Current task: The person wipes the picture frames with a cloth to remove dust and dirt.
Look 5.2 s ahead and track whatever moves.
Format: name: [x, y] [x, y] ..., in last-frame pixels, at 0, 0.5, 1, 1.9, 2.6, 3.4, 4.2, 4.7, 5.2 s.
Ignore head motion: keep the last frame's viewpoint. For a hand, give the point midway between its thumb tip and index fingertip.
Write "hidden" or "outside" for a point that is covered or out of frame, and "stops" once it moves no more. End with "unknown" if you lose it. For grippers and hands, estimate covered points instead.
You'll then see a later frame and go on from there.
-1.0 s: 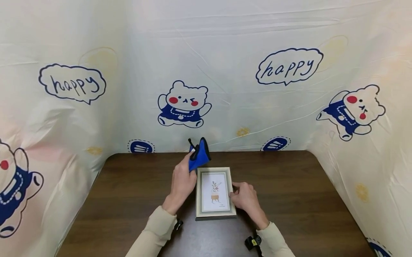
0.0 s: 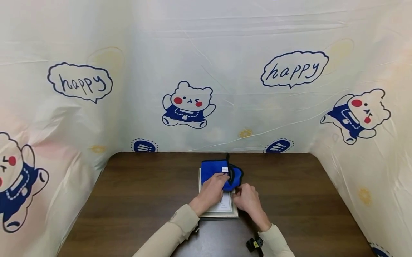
blue cloth with black trim: [221, 176] [219, 178] [212, 180] [203, 180] [211, 174] [220, 187] [214, 194] [207, 196] [202, 195]
left hand: [219, 183] [217, 187] [210, 186] [201, 185] [204, 176] [218, 194] [212, 201] [204, 201] [199, 200]
right hand: [231, 198] [231, 196] [228, 190] [226, 189] [227, 189] [229, 197] [229, 191] [226, 190] [226, 190]

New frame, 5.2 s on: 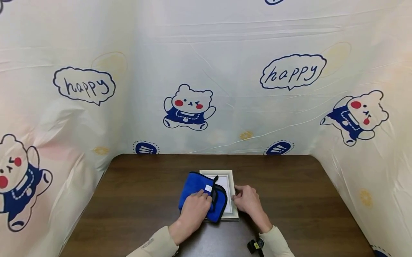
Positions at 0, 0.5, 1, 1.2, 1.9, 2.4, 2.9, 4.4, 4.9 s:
blue cloth with black trim: [203, 196] [200, 195] [211, 195] [213, 200] [216, 207] [212, 207] [205, 208] [219, 226] [224, 238]
left hand: [200, 201] [195, 200] [203, 197] [208, 203] [216, 216] [212, 216] [205, 215] [210, 222] [211, 233]

